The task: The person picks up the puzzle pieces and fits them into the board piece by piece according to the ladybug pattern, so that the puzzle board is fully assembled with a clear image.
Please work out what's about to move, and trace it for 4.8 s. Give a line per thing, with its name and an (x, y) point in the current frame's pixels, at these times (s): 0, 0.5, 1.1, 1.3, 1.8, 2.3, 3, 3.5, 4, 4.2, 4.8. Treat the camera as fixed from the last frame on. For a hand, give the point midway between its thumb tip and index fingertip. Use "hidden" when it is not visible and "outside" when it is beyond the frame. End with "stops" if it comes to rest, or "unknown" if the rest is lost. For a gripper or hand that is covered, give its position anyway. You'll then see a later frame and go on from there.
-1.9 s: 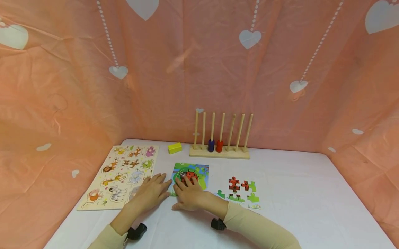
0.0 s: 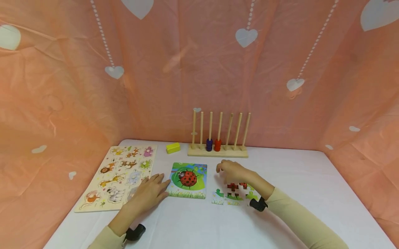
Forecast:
red black-spotted jigsaw piece: (233, 186) (233, 186) (231, 182) (232, 182) (233, 181) (231, 179) (193, 175) (187, 175) (187, 177) stops
right hand: (217, 179) (227, 183) (228, 185) (229, 186) (230, 183) (228, 177) (191, 172) (184, 176) (183, 179) stops

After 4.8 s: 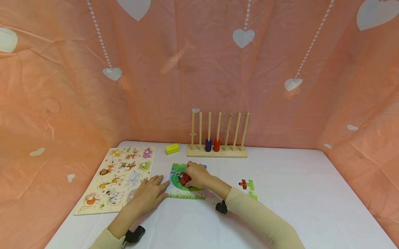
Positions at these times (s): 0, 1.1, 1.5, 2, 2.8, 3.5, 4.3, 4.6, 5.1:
right hand: (182, 182) (181, 183) (180, 184) (179, 194) unknown

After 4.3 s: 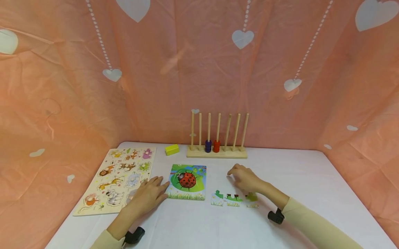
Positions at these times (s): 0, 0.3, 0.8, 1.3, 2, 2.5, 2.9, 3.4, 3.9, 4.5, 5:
red and green jigsaw piece: (246, 185) (246, 185) (246, 185) (246, 184) (244, 184) (225, 179) (204, 179) (198, 178) stops
right hand: (228, 180) (239, 181) (245, 185) (246, 185) (242, 183) (221, 177) (200, 176) (192, 178) stops

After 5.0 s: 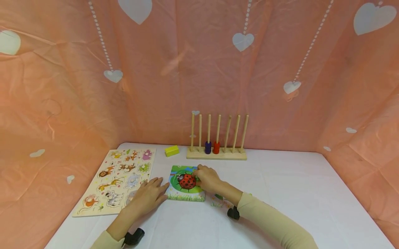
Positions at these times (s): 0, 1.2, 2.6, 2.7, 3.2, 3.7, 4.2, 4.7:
pale blue and dark green corner jigsaw piece: (216, 201) (216, 201) (216, 201) (216, 201) (216, 201) (216, 198) (216, 199) (206, 193)
right hand: (191, 182) (185, 200) (197, 191) (203, 193) (211, 197) (212, 200) (213, 199) (204, 190)

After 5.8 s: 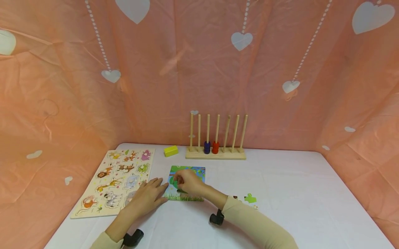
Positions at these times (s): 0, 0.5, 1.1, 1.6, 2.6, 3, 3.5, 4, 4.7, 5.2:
right hand: (174, 185) (173, 188) (173, 190) (172, 189) (171, 206) (170, 207) (171, 206) (200, 196) (229, 199) (230, 199)

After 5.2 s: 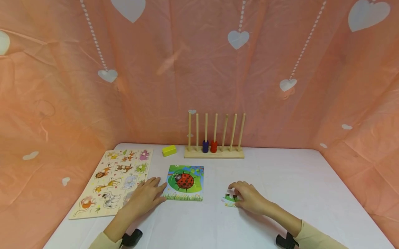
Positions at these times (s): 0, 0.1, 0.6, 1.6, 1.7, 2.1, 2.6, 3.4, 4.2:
green grass jigsaw piece with ladybug legs: (230, 199) (230, 199) (229, 199) (212, 196) (205, 192) (186, 188) (182, 191) stops
right hand: (229, 198) (229, 198) (228, 200) (209, 194) (201, 190) (181, 187) (178, 189) stops

